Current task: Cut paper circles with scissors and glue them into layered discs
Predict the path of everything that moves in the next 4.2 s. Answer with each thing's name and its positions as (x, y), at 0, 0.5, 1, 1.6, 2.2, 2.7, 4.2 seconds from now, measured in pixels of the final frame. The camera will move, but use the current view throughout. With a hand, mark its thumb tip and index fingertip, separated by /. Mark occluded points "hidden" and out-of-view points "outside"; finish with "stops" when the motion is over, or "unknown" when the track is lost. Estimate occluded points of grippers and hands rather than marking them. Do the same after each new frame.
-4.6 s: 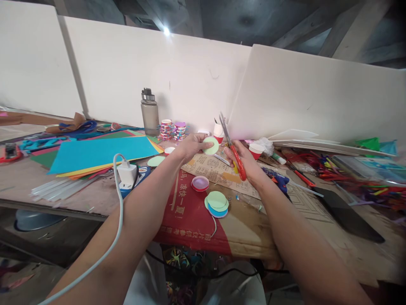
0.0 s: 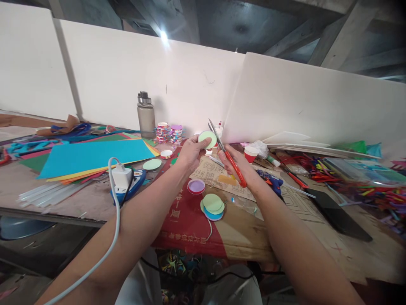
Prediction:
red and yellow handled scissors: (226, 152) (226, 154) (226, 154) (225, 157) (227, 159) (231, 159) (236, 149)
left hand: (216, 139)/(210, 138) (215, 140)/(208, 139) (215, 141)/(209, 140) (213, 147)/(207, 145) (211, 150)/(205, 148) unknown
right hand: (215, 155)/(221, 158) (216, 154)/(221, 159) (217, 153)/(222, 159) (217, 158)/(215, 157) (217, 159)/(214, 158) (222, 160)/(223, 159) (223, 146)/(226, 147)

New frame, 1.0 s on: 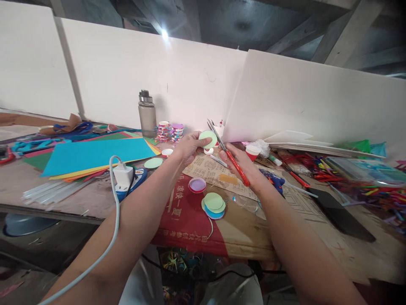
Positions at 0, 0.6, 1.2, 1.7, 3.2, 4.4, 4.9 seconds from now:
red and yellow handled scissors: (227, 152) (226, 155) (228, 158) (232, 157) (237, 148) (225, 152) hidden
left hand: (217, 140)/(210, 139) (214, 145)/(208, 144) (212, 149)/(206, 147) unknown
right hand: (218, 152)/(223, 158) (218, 156)/(216, 156) (218, 158)/(215, 157) (224, 159)/(224, 158) (224, 144)/(227, 146) (213, 153)/(214, 155) unknown

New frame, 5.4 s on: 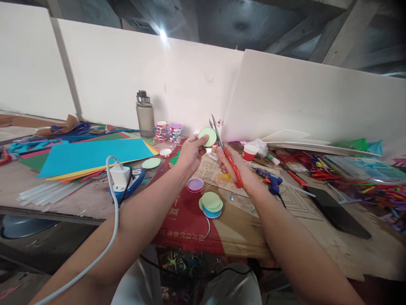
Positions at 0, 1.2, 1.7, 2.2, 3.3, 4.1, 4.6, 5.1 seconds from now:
light green paper circle: (207, 137) (208, 139) (209, 138) (208, 138) hidden (206, 145) (205, 147) (203, 148)

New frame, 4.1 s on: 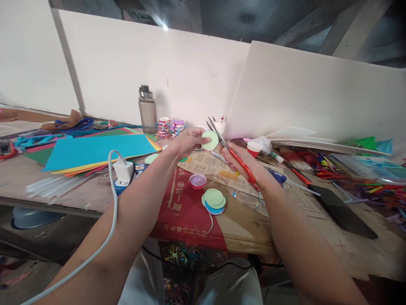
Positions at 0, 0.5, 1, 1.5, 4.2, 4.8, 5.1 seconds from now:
light green paper circle: (209, 141) (208, 143) (206, 144) (208, 150) (210, 133) stops
left hand: (214, 141)/(207, 140) (214, 144)/(207, 142) (211, 147)/(207, 145) (213, 151)/(210, 150) (217, 130)/(210, 133) stops
right hand: (220, 151)/(224, 157) (220, 153)/(218, 156) (220, 157)/(220, 160) (220, 147)/(222, 149) (218, 146)/(215, 147) (218, 147)/(216, 150) (218, 147)/(218, 151)

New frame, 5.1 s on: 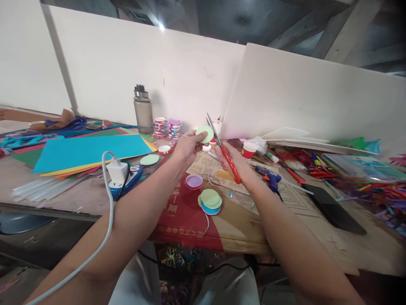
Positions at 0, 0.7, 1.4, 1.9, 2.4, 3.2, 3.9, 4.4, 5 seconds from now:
light green paper circle: (204, 134) (204, 134) (205, 136) (205, 137) (203, 139) (202, 141) (197, 136) (201, 142) (198, 149)
red and yellow handled scissors: (222, 148) (222, 148) (224, 149) (224, 150) (223, 152) (229, 160) (228, 163) (233, 157) (233, 157)
left hand: (212, 132)/(205, 135) (210, 132)/(205, 133) (213, 134)/(207, 137) (212, 137)/(206, 139) (210, 139)/(203, 140) (209, 142)/(203, 142) (204, 134)/(197, 136) (207, 142)/(201, 143) (202, 148)/(200, 149)
right hand: (214, 147)/(214, 152) (213, 149)/(217, 154) (216, 149)/(219, 155) (216, 151)/(222, 156) (217, 152)/(217, 157) (216, 157)/(222, 163) (214, 179)/(205, 171) (220, 181)/(221, 182) (205, 177)/(198, 176)

